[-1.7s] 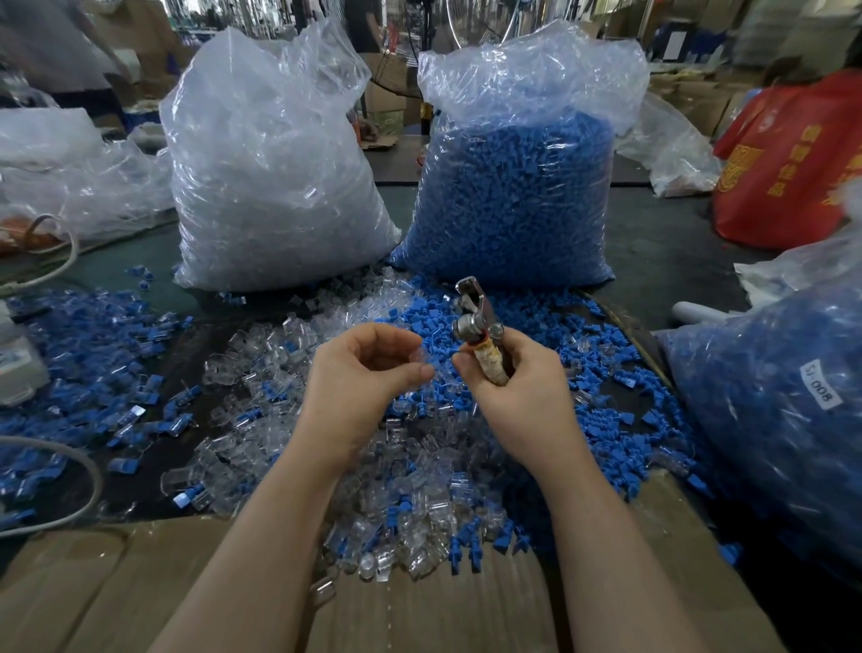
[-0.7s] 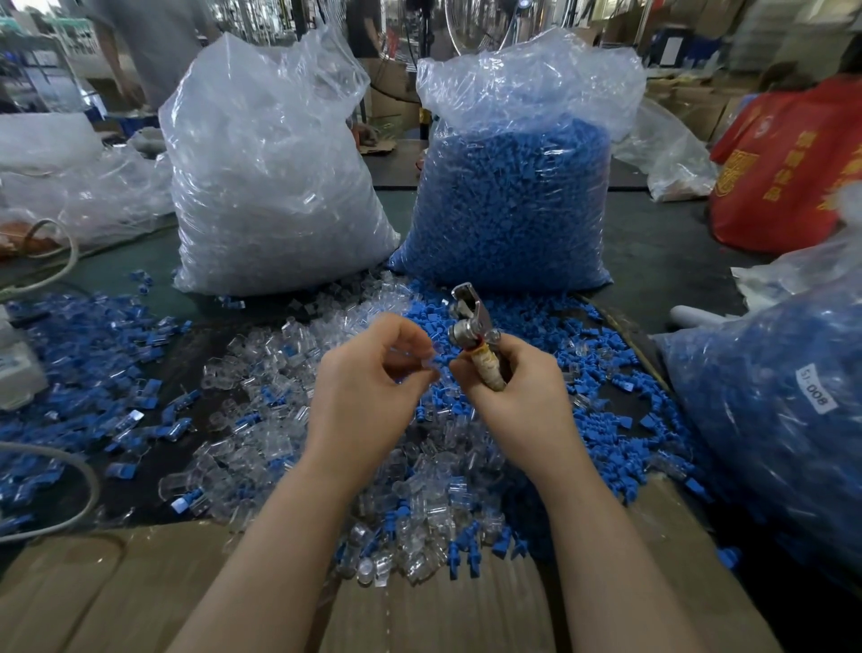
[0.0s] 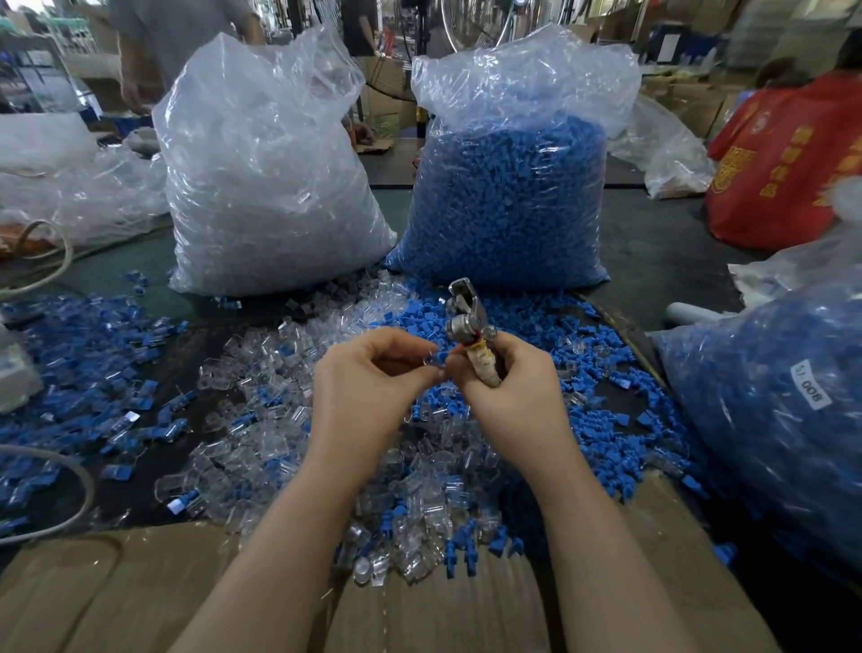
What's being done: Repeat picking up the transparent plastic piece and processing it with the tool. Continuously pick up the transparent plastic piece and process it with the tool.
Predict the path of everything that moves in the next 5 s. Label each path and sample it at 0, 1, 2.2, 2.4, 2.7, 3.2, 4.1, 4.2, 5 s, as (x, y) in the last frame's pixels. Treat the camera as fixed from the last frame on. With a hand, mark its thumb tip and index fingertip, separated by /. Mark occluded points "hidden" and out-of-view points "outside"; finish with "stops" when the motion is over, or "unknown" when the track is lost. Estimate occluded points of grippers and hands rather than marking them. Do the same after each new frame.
metal pliers with taped handles: (473, 333) (489, 329) (453, 359) (465, 352) (465, 351) (480, 342) (471, 344) (469, 345) (482, 334)
small transparent plastic piece: (434, 359) (422, 333) (422, 337) (312, 301) hidden hidden hidden hidden hidden
left hand: (446, 370)/(434, 352) (429, 351)/(417, 326) (423, 349)/(414, 315) (311, 312)/(320, 297) unknown
right hand: (443, 354)/(450, 359) (463, 353)/(466, 353) (462, 398)/(451, 381) (472, 391)/(462, 375) (469, 388)/(460, 379) (476, 381)/(476, 376) (465, 376)/(470, 378) (455, 373)/(457, 370) (458, 356)/(470, 364)

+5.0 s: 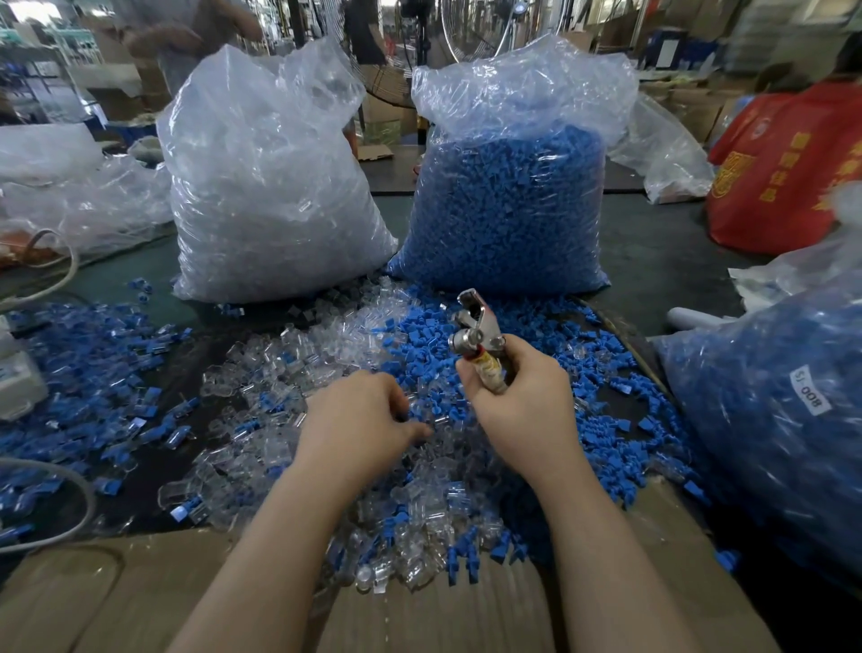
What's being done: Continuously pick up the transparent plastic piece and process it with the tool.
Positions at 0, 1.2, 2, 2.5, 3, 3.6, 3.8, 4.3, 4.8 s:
small transparent plastic piece: hidden (432, 369) (430, 356) (436, 349) (425, 334) (434, 344) stops
left hand: (435, 416)/(406, 412) (441, 382)/(433, 361) (439, 363)/(440, 343) (439, 360)/(445, 331) (426, 346)/(425, 325) (439, 354)/(436, 333) stops
right hand: (457, 363)/(469, 371) (453, 355)/(461, 363) (446, 346)/(457, 351) (446, 347)/(456, 350) (455, 350)/(456, 356) (445, 348)/(454, 349) (446, 346)/(455, 353) (454, 345)/(459, 362) (450, 348)/(455, 360)

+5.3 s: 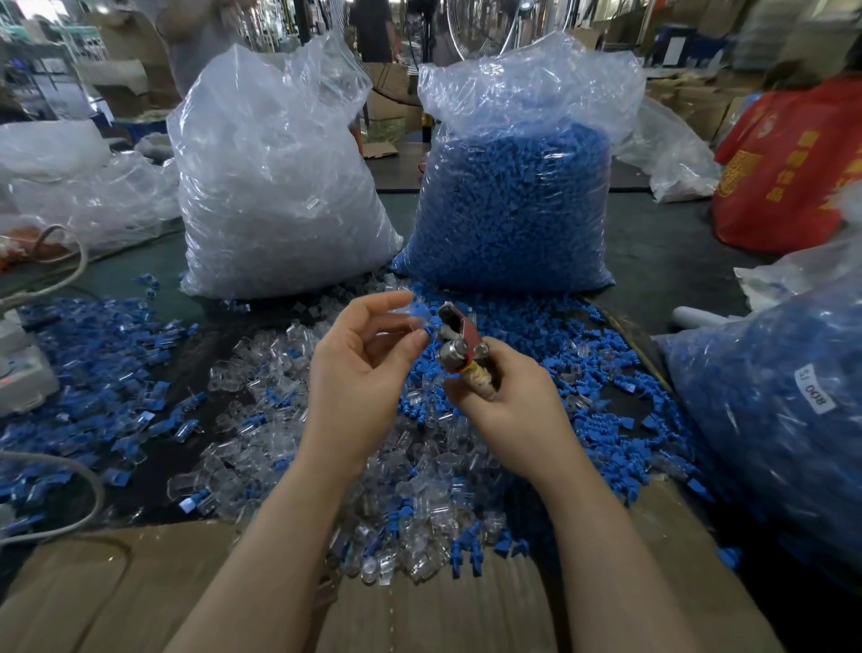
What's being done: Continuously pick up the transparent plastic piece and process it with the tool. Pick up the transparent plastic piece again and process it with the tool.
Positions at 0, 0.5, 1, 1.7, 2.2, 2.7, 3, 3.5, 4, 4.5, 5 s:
small transparent plastic piece: (419, 318) (434, 332) (431, 329) (436, 333) (434, 334) (434, 332) (422, 324) hidden hidden hidden hidden
left hand: (424, 334)/(415, 296) (429, 345)/(428, 301) (431, 343)/(440, 308) (430, 345)/(438, 311) (429, 346)/(437, 313) (426, 343)/(437, 310) (412, 337)/(419, 308) unknown
right hand: (444, 378)/(450, 369) (451, 387)/(446, 376) (469, 394)/(454, 379) (471, 393)/(453, 369) (466, 395)/(452, 383) (466, 395)/(455, 387) (472, 396)/(457, 377) (473, 384)/(476, 375) (476, 383)/(479, 379) (472, 385)/(474, 380) (470, 377)/(472, 374)

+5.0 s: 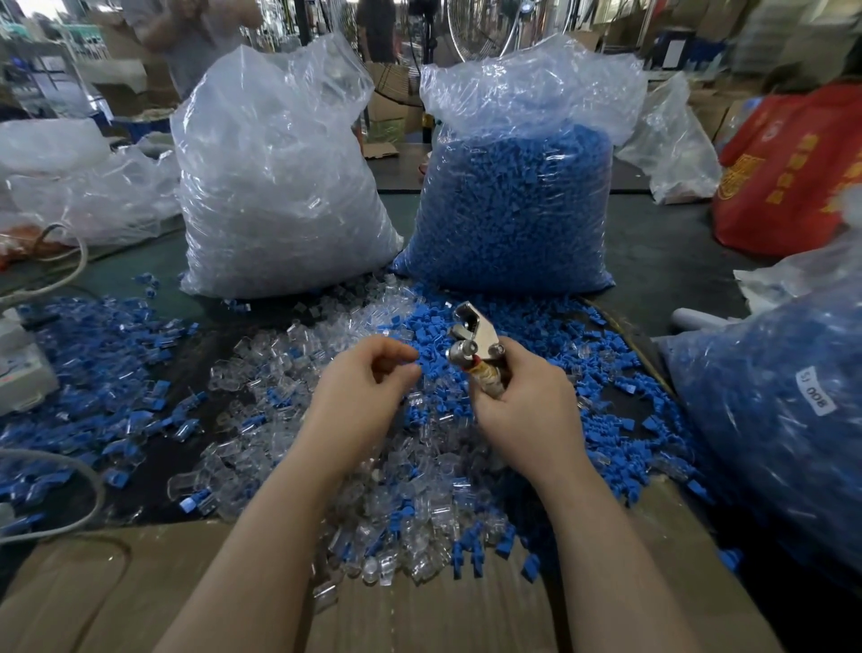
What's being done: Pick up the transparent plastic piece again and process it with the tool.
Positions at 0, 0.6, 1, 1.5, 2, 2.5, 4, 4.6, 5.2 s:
metal pliers with taped handles: (477, 350) (476, 345) (494, 335) (493, 336) (493, 334) (487, 334) (481, 333) (492, 330) (488, 342)
small transparent plastic piece: hidden hidden hidden hidden (420, 348) (422, 341) (441, 354) (446, 352) (425, 328)
left hand: (417, 365)/(421, 360) (435, 363)/(440, 351) (439, 413)/(414, 414) (443, 417)/(420, 422) (429, 358)/(425, 337) (430, 348)/(423, 317) (445, 359)/(443, 342) (455, 360)/(451, 340) (436, 341)/(429, 313)
right hand: (471, 378)/(473, 375) (444, 364)/(452, 360) (463, 353)/(475, 361) (464, 354)/(475, 363) (463, 352)/(469, 352) (454, 348)/(465, 354) (452, 355)/(459, 359) (460, 347)/(467, 357) (470, 369)/(470, 366)

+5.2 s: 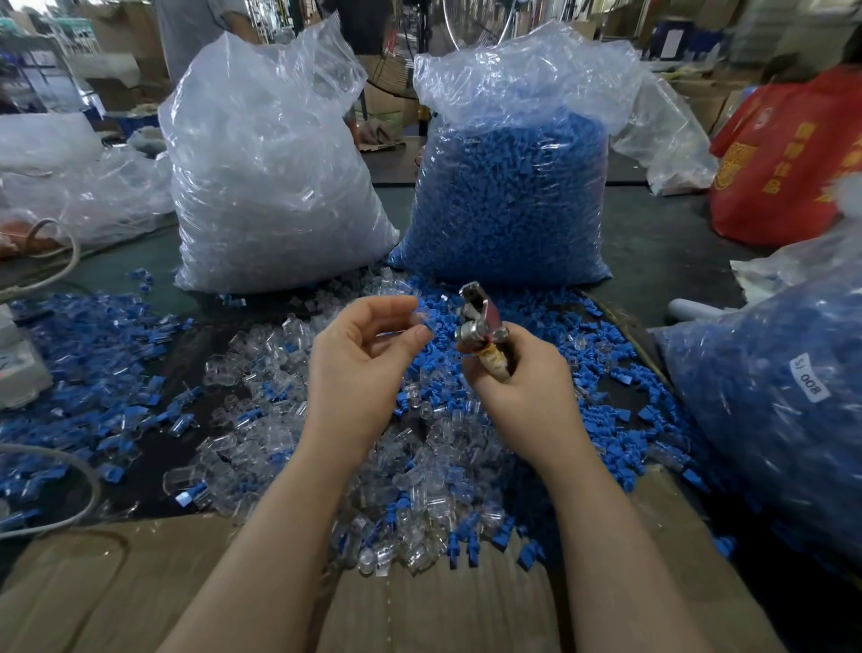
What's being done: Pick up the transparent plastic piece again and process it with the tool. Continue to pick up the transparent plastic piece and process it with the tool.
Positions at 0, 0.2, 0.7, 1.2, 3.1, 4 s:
metal pliers with taped handles: (482, 333) (468, 345) (463, 352) (461, 352) (469, 351) (440, 339)
left hand: (430, 332)/(422, 303) (426, 334)/(421, 300) (424, 341)/(423, 302) (427, 340)/(423, 299) (183, 298)/(217, 290) (394, 355)/(392, 367)
right hand: (465, 360)/(465, 357) (455, 374)/(453, 364) (460, 383)/(451, 370) (464, 387)/(449, 371) (468, 380)/(465, 369) (478, 381)/(471, 348)

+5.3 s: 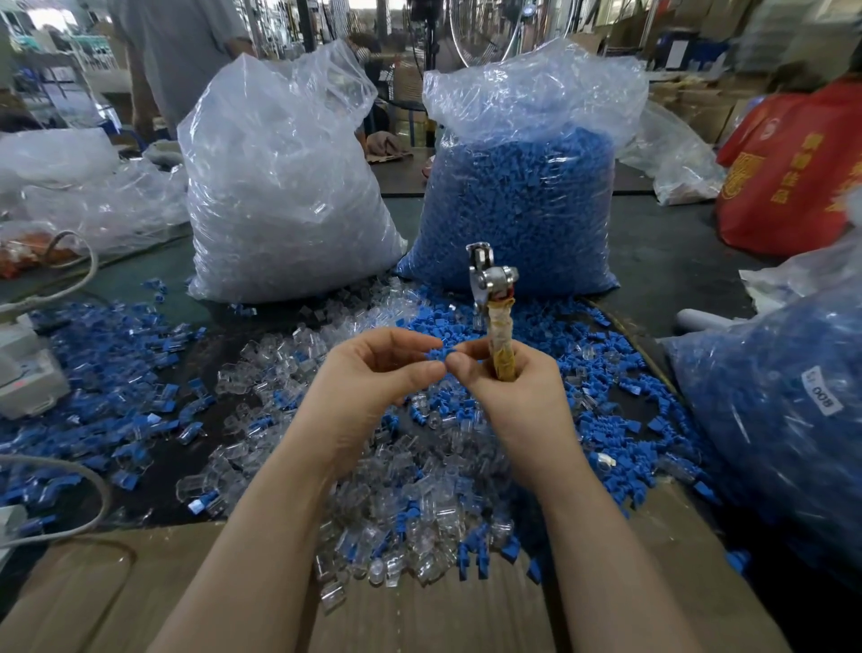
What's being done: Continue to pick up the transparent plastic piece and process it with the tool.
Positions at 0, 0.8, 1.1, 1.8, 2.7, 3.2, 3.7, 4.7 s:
metal pliers with taped handles: (494, 299) (496, 303) (499, 300) (498, 298) (487, 303) (484, 306) (481, 316) (447, 357)
small transparent plastic piece: hidden hidden (427, 355) (429, 348) (442, 350) (442, 354) (423, 327) (409, 327)
left hand: (451, 375)/(443, 350) (430, 421)/(420, 418) (440, 370)/(429, 344) (433, 367)/(432, 339) (444, 370)/(442, 339) (452, 368)/(444, 338) (424, 342)/(418, 318) (412, 337)/(404, 303)
right hand: (444, 353)/(454, 358) (455, 353)/(467, 367) (456, 352)/(467, 364) (453, 351)/(465, 365) (447, 360)/(456, 365) (450, 360)/(456, 365) (464, 372)/(463, 367) (474, 409)/(470, 400)

